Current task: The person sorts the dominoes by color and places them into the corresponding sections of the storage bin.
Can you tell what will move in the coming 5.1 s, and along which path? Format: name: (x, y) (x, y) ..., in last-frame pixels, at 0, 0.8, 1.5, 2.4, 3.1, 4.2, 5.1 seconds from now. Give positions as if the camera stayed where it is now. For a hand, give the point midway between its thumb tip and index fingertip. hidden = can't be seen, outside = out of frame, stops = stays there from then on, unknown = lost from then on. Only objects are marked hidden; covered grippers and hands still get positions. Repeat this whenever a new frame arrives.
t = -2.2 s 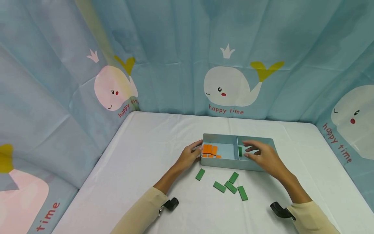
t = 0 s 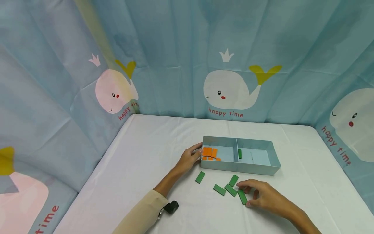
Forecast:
green domino: (243, 197) (242, 196) (246, 185) (254, 163) (254, 154) (250, 153) (245, 155)
right hand: (239, 198) (239, 197) (243, 185) (253, 163) (253, 155) (248, 152) (245, 152)

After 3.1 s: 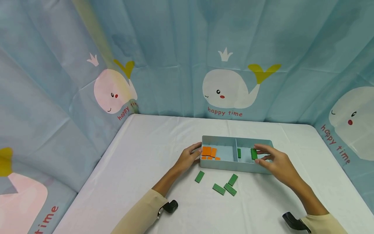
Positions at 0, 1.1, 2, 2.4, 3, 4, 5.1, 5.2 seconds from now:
green domino: (254, 153) (249, 152) (245, 154) stops
right hand: (252, 154) (248, 151) (244, 151) (245, 151) (247, 153) (242, 169) (230, 182) (229, 182)

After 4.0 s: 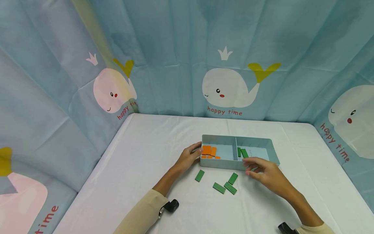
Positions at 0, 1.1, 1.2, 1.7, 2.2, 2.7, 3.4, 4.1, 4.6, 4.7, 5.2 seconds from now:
green domino: (233, 178) (229, 180) (228, 181) (226, 183) (226, 182) (226, 182) (229, 181) (238, 174) (247, 166) (249, 164) (253, 155)
right hand: (242, 168) (230, 181) (229, 181) (227, 183) (225, 183) (223, 184) (227, 181) (235, 175) (245, 166) (247, 164) (252, 156)

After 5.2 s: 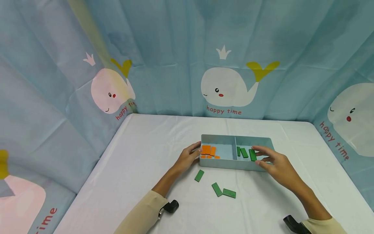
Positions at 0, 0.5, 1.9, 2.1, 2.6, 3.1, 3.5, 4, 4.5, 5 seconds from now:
right hand: (251, 156) (253, 152) (249, 150) (249, 151) (246, 151) (248, 149) (249, 150) (245, 157) (238, 171) (232, 187)

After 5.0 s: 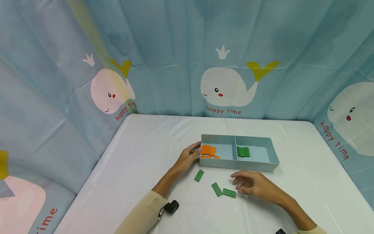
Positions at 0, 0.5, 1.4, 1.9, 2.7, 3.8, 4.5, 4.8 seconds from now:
green domino: (229, 193) (229, 195) (228, 196) (228, 195) (236, 179) (248, 155) (247, 152) (246, 152)
right hand: (232, 186) (230, 192) (224, 197) (223, 195) (233, 180) (246, 156) (244, 151) (243, 152)

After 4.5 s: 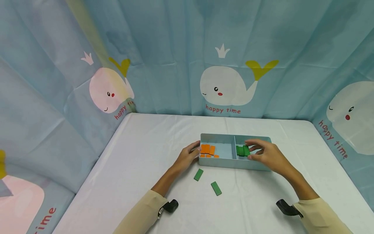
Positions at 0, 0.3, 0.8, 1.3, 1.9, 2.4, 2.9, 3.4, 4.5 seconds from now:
green domino: (247, 151) (245, 151) (242, 153) (240, 155) stops
right hand: (244, 151) (243, 151) (239, 152) (238, 153) (241, 151) (241, 152) (233, 162) (224, 175) (213, 189)

